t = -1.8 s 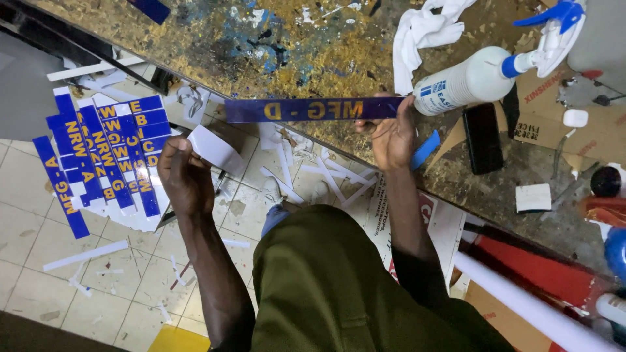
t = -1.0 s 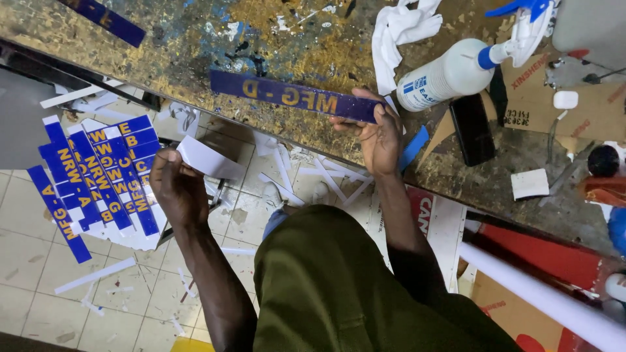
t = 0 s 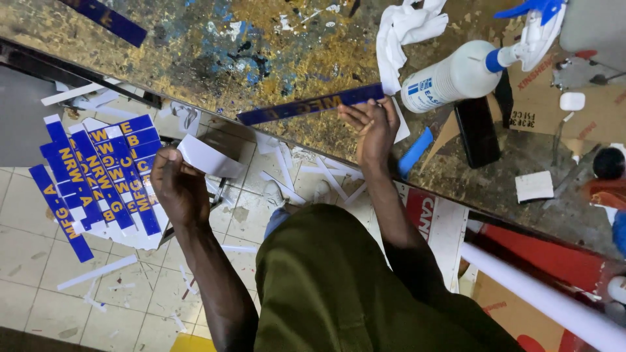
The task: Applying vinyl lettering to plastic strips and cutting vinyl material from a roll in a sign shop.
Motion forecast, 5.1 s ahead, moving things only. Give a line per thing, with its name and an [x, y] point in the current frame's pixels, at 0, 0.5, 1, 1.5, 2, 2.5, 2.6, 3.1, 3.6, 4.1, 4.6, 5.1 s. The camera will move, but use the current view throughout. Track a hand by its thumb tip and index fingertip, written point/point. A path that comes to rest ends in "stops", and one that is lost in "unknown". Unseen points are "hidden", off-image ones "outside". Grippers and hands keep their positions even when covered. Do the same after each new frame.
blue plastic strip lettered MFG - D: [311, 105] [302, 94] stops
white vinyl strip: [209, 157] [215, 154] [242, 143] [242, 150] [206, 143] [187, 144] [189, 146] [216, 152] [223, 159] [238, 160] [210, 170] [168, 173]
white spray bottle with blue trigger: [469, 70] [469, 70] [467, 64] [415, 127] [292, 178] [294, 185] [301, 186] [330, 183] [337, 182] [362, 178] [316, 191] [276, 210]
left hand: [173, 155]/[178, 155] [179, 151]/[184, 152] [211, 137]/[212, 142] [205, 143]/[207, 153] [173, 140]/[177, 144] [156, 143]/[161, 144] [153, 146]/[159, 148] [183, 149]/[187, 152] [190, 153]/[193, 156] [206, 161]/[206, 165] [172, 167]/[176, 169] [140, 172]/[144, 174]
right hand: [369, 101]/[370, 102] [363, 110]/[364, 99] [457, 60]/[519, 51] [374, 133]/[398, 62] [278, 141]/[269, 141] [286, 151]/[278, 149] [295, 147]/[289, 153] [338, 139]/[323, 137] [370, 125]/[338, 129] [412, 129]/[380, 129] [346, 147]/[315, 141] [267, 171]/[262, 172]

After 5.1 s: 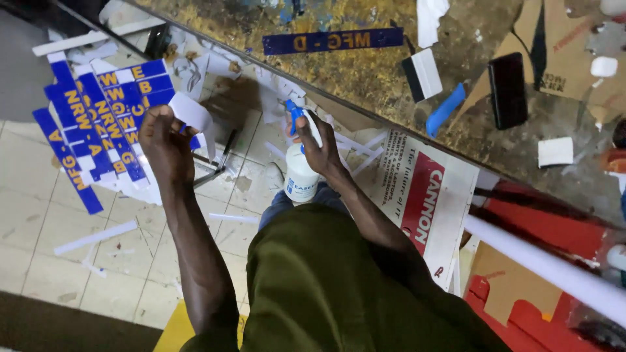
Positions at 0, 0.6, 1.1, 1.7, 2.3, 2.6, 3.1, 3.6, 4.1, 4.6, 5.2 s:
white vinyl strip: [196, 114] [225, 101] [217, 92] [344, 40] [396, 25] [346, 22] [231, 17] [219, 0] [251, 37] [314, 59] [342, 46]
white spray bottle with blue trigger: [303, 163] [366, 149] [357, 149] [531, 39] [534, 28] stops
left hand: [168, 110]/[172, 114] [191, 84]/[193, 90] [173, 78]/[176, 83] [308, 24]/[307, 45] outside/[366, 13] outside outside outside outside/[166, 4] [198, 36]/[205, 43] [276, 45]/[269, 47]
right hand: [299, 118]/[290, 123] [412, 113]/[398, 106] [409, 116]/[382, 109] outside [448, 100]/[464, 66] [392, 68]/[349, 54] [299, 110]/[286, 82] [243, 102]/[266, 49] [310, 85]/[314, 75] [376, 59]/[379, 53] [399, 36]/[399, 41]

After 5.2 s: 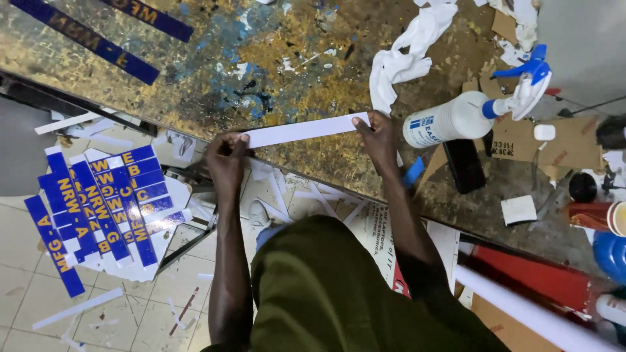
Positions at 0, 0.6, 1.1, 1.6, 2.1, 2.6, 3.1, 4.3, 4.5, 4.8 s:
left hand: [247, 134]/[241, 136] [241, 125]/[238, 130] [242, 128]/[238, 130] [242, 129]/[239, 131] [240, 129]/[239, 129] [238, 130]/[236, 128] [235, 129]/[229, 122] [237, 129]/[235, 130] stops

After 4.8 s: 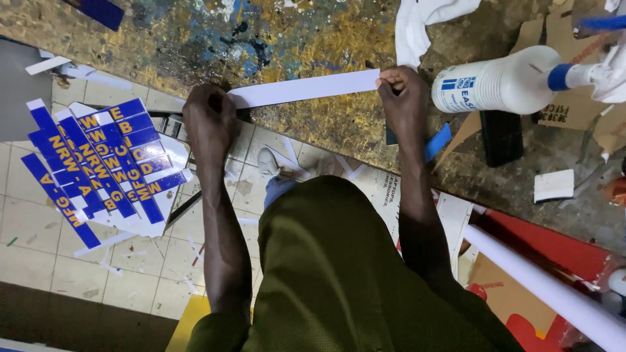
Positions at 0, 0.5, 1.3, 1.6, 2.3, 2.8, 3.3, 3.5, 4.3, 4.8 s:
left hand: [227, 93]/[227, 95] [228, 97]/[228, 97] [215, 103]/[208, 100] [231, 118]/[227, 114] [238, 115]/[232, 115] [239, 114]/[233, 116] [242, 105]/[231, 112] [242, 105]/[231, 112] [238, 107]/[224, 112] [243, 104]/[229, 109]
right hand: [383, 81]/[382, 76] [383, 78]/[383, 75] [382, 80]/[383, 73] [385, 79]/[385, 73] [388, 83]/[392, 65] [385, 81]/[395, 60] [387, 81]/[385, 76] stops

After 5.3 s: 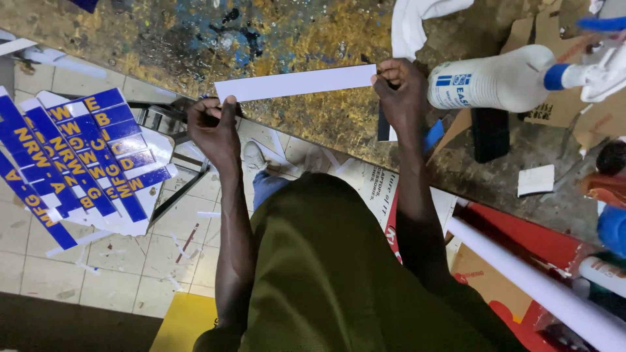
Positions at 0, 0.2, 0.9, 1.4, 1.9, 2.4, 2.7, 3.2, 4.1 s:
left hand: [229, 98]/[217, 102] [229, 98]/[218, 104] [230, 98]/[219, 104] [229, 98]/[219, 104] [229, 98]/[217, 104] [228, 98]/[218, 105] [231, 96]/[218, 105] [232, 97]/[219, 105] [219, 113]/[208, 95]
right hand: [374, 75]/[379, 66] [373, 75]/[377, 67] [374, 74]/[377, 67] [374, 73]/[377, 66] [402, 60]/[393, 56] [390, 90]/[380, 69] [353, 89]/[345, 72] [283, 111]/[270, 84] [379, 109]/[414, 77]

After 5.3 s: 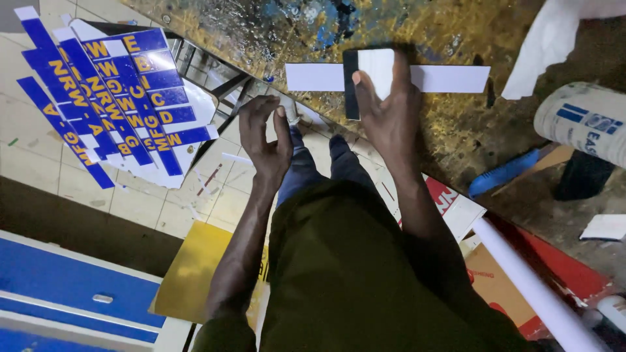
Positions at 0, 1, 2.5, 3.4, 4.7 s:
white squeegee with black felt edge: [370, 82] [357, 81] [448, 109] [511, 147] [511, 147]
left hand: [279, 111]/[279, 104] [342, 121]/[323, 69] [333, 106]/[324, 66] [452, 94]/[444, 64] [446, 86]/[442, 62]
right hand: [355, 76]/[392, 47] [341, 83]/[370, 51] [437, 104]/[472, 87] [480, 89]/[493, 68] [475, 83]/[499, 70]

